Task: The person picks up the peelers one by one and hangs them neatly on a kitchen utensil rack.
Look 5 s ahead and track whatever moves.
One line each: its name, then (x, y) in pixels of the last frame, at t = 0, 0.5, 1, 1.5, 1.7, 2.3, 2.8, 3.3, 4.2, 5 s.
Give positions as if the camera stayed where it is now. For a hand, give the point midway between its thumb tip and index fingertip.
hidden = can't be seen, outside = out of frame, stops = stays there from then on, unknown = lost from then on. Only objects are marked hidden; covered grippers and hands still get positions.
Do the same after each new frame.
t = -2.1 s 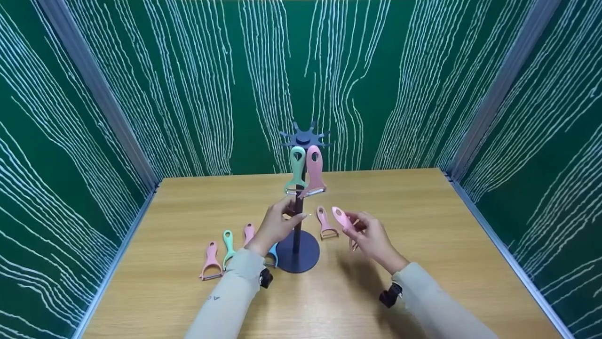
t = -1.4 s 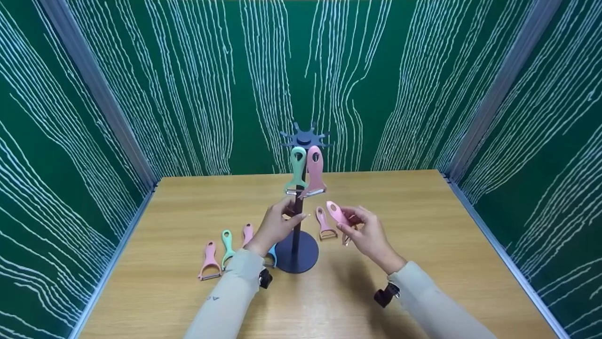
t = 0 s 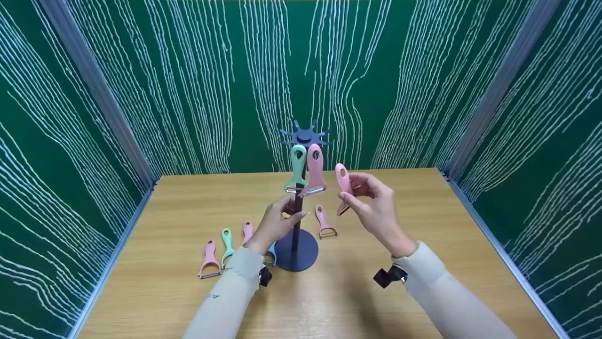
pink peeler: (344, 184) (345, 173) (341, 164) (336, 157) (333, 159) (322, 166) stops
right hand: (355, 183) (357, 172) (352, 164) (347, 156) (344, 158) (332, 167) (327, 169) (342, 173) (359, 188) (348, 205)

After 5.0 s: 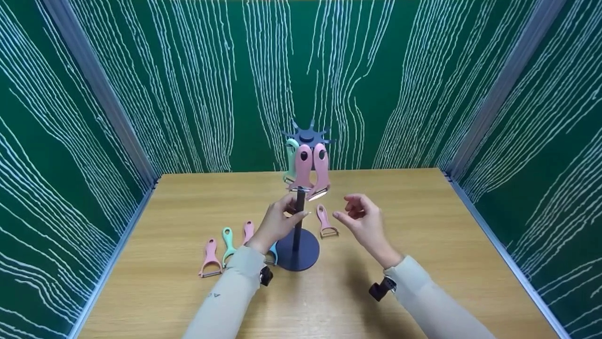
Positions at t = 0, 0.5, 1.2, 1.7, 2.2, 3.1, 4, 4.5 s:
right hand: (350, 204) (346, 207) (344, 203) (339, 201) (338, 209) (333, 219) (341, 231) (344, 231)

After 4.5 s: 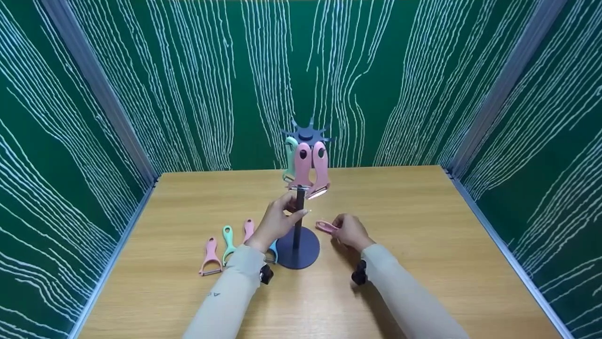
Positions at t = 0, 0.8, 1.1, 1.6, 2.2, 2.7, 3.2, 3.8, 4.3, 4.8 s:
pink peeler: (329, 228) (335, 220) (337, 217) (337, 212) (343, 203) (343, 192) (344, 180) (346, 167) (345, 157) (338, 154)
right hand: (345, 229) (351, 218) (353, 214) (352, 212) (355, 203) (354, 192) (356, 180) (360, 168) (359, 159) (352, 157)

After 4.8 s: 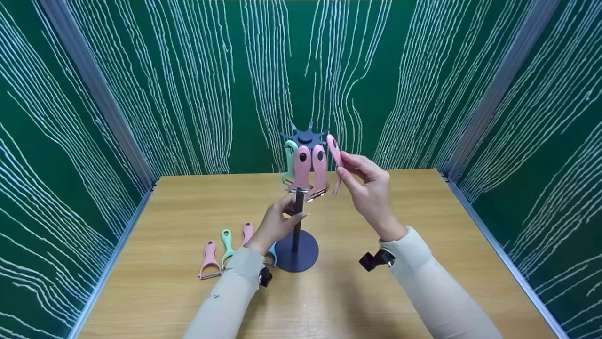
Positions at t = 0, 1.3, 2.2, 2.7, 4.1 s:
left hand: (316, 209) (317, 210) (286, 221) (274, 231) (285, 238)
right hand: (350, 160) (352, 165) (335, 207) (319, 209) (308, 204)

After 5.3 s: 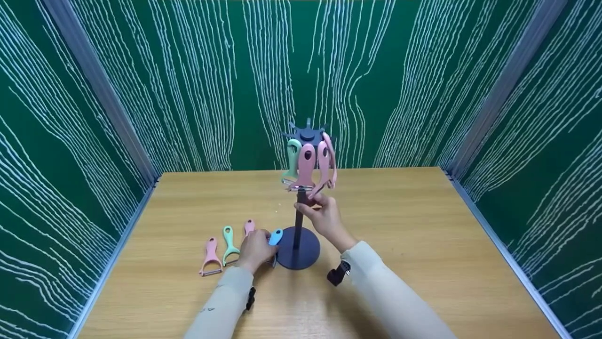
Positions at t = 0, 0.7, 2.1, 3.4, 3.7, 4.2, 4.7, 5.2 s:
blue peeler: (274, 240) (265, 217) (258, 162) (272, 147) (276, 149) (281, 154) (285, 163) (285, 164)
left hand: (287, 240) (279, 216) (272, 162) (284, 148) (288, 151) (294, 154) (298, 164) (299, 166)

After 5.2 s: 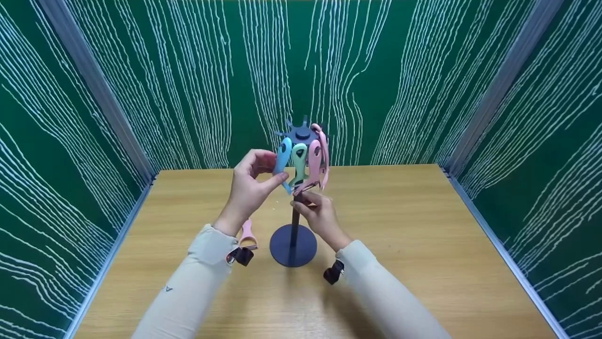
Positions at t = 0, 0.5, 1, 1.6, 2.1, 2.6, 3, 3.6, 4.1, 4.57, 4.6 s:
left hand: (294, 163) (282, 173) (268, 195) (265, 211) (262, 221) (262, 224) (264, 225) (267, 233) stops

